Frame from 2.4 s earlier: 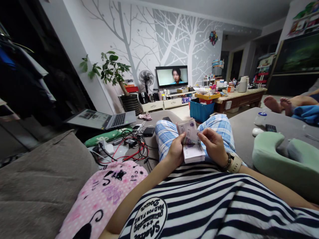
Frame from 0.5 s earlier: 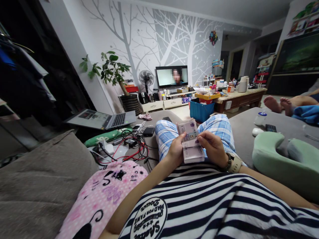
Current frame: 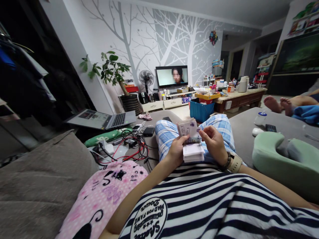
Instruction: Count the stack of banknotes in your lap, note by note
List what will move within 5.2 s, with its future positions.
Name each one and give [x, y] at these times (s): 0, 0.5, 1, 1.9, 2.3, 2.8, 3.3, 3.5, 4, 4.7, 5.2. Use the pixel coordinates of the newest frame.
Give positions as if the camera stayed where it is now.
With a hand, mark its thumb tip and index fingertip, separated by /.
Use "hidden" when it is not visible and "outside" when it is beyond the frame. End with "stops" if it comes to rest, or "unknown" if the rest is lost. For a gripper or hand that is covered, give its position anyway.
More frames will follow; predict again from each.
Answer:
right hand: [199, 131]/[202, 136] [200, 131]/[203, 139] [198, 135]/[198, 141] [197, 137]/[198, 141] [199, 137]/[199, 142] [198, 135]/[200, 143] [199, 131]/[203, 139] [200, 131]/[203, 139] [198, 135]/[201, 142] [197, 137]/[196, 140] [199, 137]/[198, 142]

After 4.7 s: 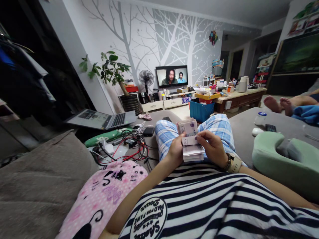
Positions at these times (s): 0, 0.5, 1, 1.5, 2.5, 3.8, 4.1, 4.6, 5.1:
left hand: [188, 130]/[195, 130] [188, 132]/[195, 129] [188, 135]/[193, 131] [192, 137]/[192, 131] [190, 131]/[194, 129] [191, 131]/[196, 128] [192, 134]/[196, 130] [196, 137]/[197, 134] [192, 133]/[197, 130]
right hand: [197, 137]/[196, 140] [199, 137]/[198, 143] [197, 134]/[202, 140] [199, 131]/[203, 138] [198, 135]/[199, 140] [204, 136]/[202, 142] [202, 136]/[205, 143] [204, 133]/[206, 139] [203, 135]/[206, 142]

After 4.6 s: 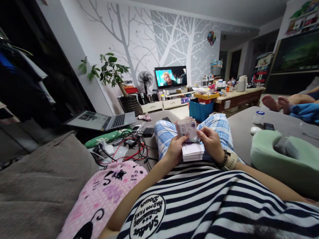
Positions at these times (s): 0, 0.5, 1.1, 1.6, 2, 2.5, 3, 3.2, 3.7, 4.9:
left hand: [190, 135]/[191, 132] [186, 131]/[191, 129] [185, 129]/[190, 129] [184, 130]/[190, 129] [184, 130]/[188, 128] [186, 136]/[188, 132] [185, 132]/[189, 129] [185, 131]/[189, 130] [185, 131]/[189, 131] [184, 133]/[188, 130]
right hand: [197, 131]/[199, 137] [196, 133]/[199, 139] [195, 135]/[195, 139] [194, 135]/[194, 140] [194, 135]/[195, 145] [194, 130]/[198, 137] [195, 132]/[198, 140] stops

